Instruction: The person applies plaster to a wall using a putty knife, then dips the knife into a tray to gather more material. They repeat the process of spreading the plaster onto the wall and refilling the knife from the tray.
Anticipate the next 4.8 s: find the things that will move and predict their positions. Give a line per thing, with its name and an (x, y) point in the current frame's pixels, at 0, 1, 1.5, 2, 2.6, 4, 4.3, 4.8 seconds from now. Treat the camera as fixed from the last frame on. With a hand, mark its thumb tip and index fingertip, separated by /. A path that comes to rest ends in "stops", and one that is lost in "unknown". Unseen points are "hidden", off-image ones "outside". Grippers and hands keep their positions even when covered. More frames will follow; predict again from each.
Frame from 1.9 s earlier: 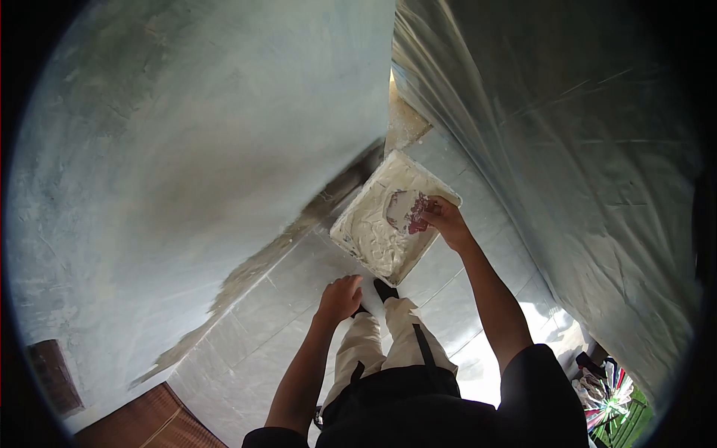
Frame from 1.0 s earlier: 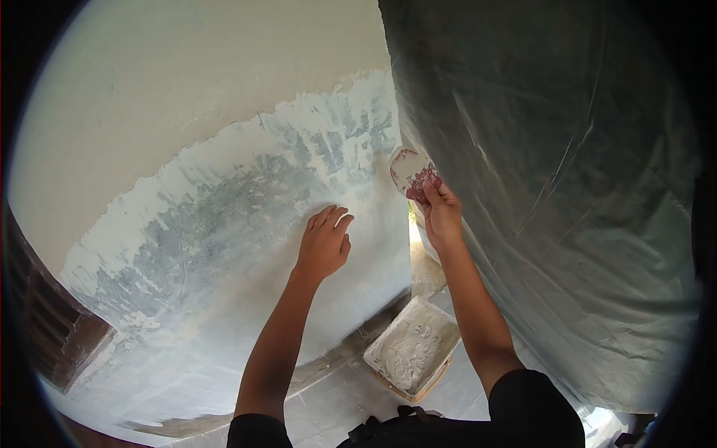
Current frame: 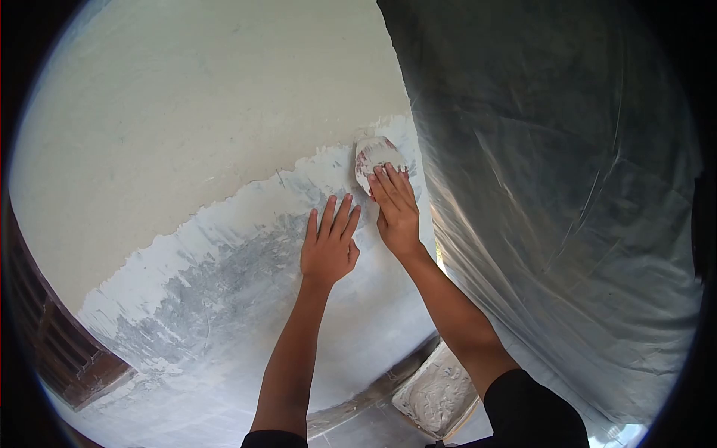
red plaster-covered putty knife: (380, 165) (394, 143) (394, 143) (390, 143) (394, 159) (375, 162) (382, 142) (388, 144)
right hand: (380, 195)/(370, 173) (392, 178)/(384, 153) (392, 179)/(383, 153) (390, 178)/(380, 152) (397, 187)/(388, 164) (380, 196)/(365, 169) (382, 180)/(368, 152) (389, 180)/(376, 153)

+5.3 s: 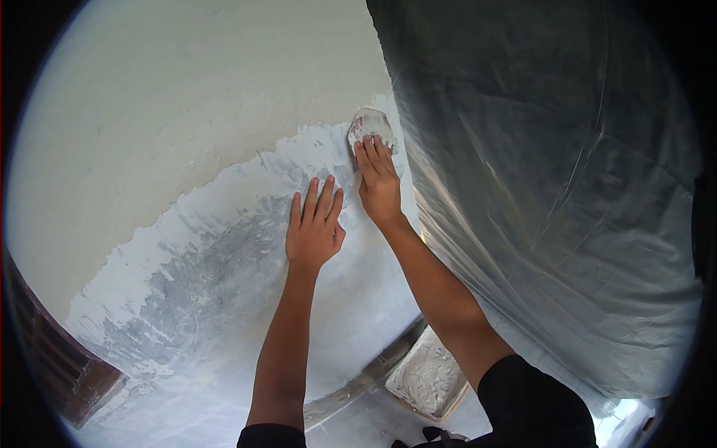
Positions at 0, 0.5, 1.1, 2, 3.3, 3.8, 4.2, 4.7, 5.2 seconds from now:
red plaster-covered putty knife: (371, 133) (417, 266) (446, 375) (459, 404) (449, 376) (435, 370) (443, 375) stops
left hand: (331, 221)/(338, 191) (356, 265)/(361, 239) (403, 400)/(405, 394) (418, 429)/(419, 423) (419, 425)/(420, 418) (413, 421)/(416, 415) (410, 424)/(412, 421) (409, 430)/(409, 428) (412, 431)/(412, 427)
right hand: (371, 168)/(358, 142) (432, 267)/(431, 260) (453, 371)/(451, 367) (465, 419)/(458, 414) (455, 371)/(456, 367) (437, 366)/(437, 364) (449, 367)/(450, 367) stops

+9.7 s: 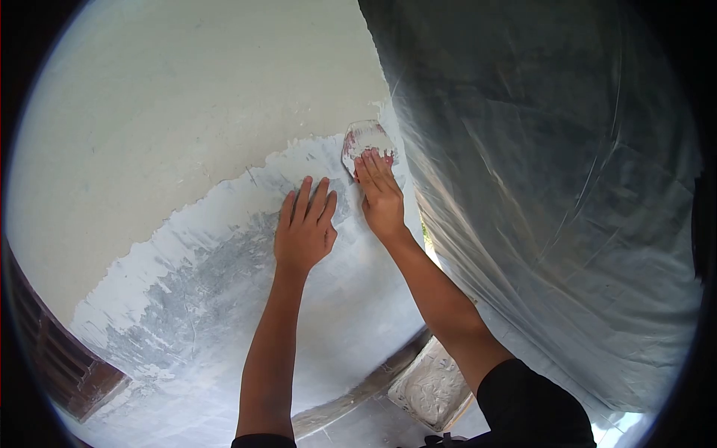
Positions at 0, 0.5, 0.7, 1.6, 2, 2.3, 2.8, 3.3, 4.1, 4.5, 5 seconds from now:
red plaster-covered putty knife: (367, 148) (379, 147) (377, 124) (380, 136) (382, 128) (386, 126) (384, 143) (393, 141) (387, 152) (379, 135) (381, 160)
right hand: (372, 182)/(359, 158) (383, 177)/(371, 152) (379, 160)/(370, 135) (384, 167)/(373, 140) (385, 162)/(373, 135) (388, 156)/(380, 129) (387, 169)/(378, 143) (393, 173)/(385, 144) (392, 184)/(381, 158) (384, 171)/(369, 145) (393, 188)/(383, 166)

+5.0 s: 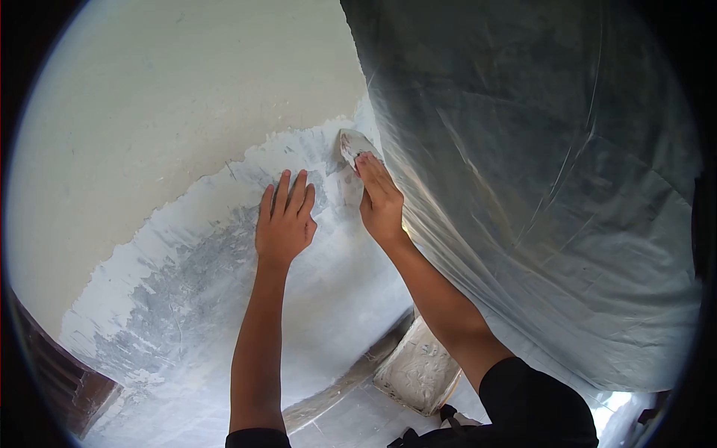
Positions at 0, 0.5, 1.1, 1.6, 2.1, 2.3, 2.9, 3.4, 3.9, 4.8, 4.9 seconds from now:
red plaster-covered putty knife: (358, 151) (431, 266) (459, 365) (469, 366) (474, 357) (459, 356) (475, 362) (431, 351) (428, 352) (429, 341) (425, 330)
left hand: (301, 211)/(308, 190) (304, 214)/(314, 191) (406, 369)/(408, 362) (431, 401)/(431, 394) (434, 403)/(434, 397) (433, 404)/(433, 398) (432, 403)/(431, 397) (421, 402)/(422, 396) (419, 405)/(419, 399) (404, 393)/(403, 388) (398, 381)/(398, 375)
right hand: (370, 178)/(361, 157) (446, 270)/(445, 261) (466, 360)/(463, 359) (476, 365)/(474, 362) (481, 361)/(478, 356) (468, 366)/(460, 361) (482, 369)/(474, 363) (436, 346)/(435, 341) (429, 345)/(427, 342) (437, 336)/(432, 333) (434, 326)/(429, 323)

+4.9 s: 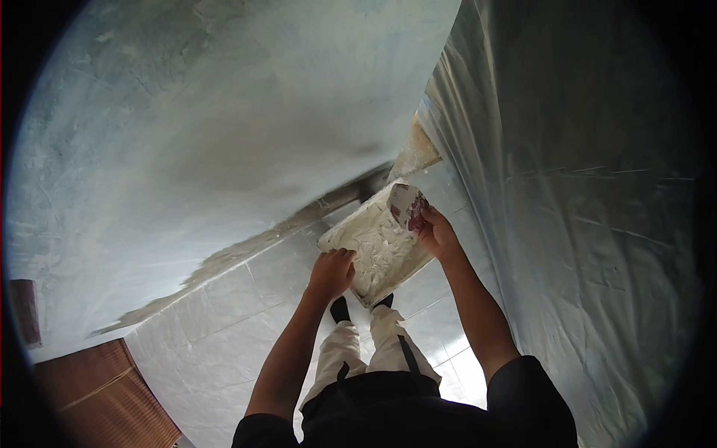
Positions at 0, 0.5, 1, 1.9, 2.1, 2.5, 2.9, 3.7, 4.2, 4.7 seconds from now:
red plaster-covered putty knife: (408, 207) (460, 71) hidden hidden hidden hidden hidden hidden hidden hidden
left hand: (350, 265)/(353, 256) (365, 144)/(378, 121) outside outside outside unknown
right hand: (421, 208)/(416, 200) (488, 95)/(482, 73) unknown

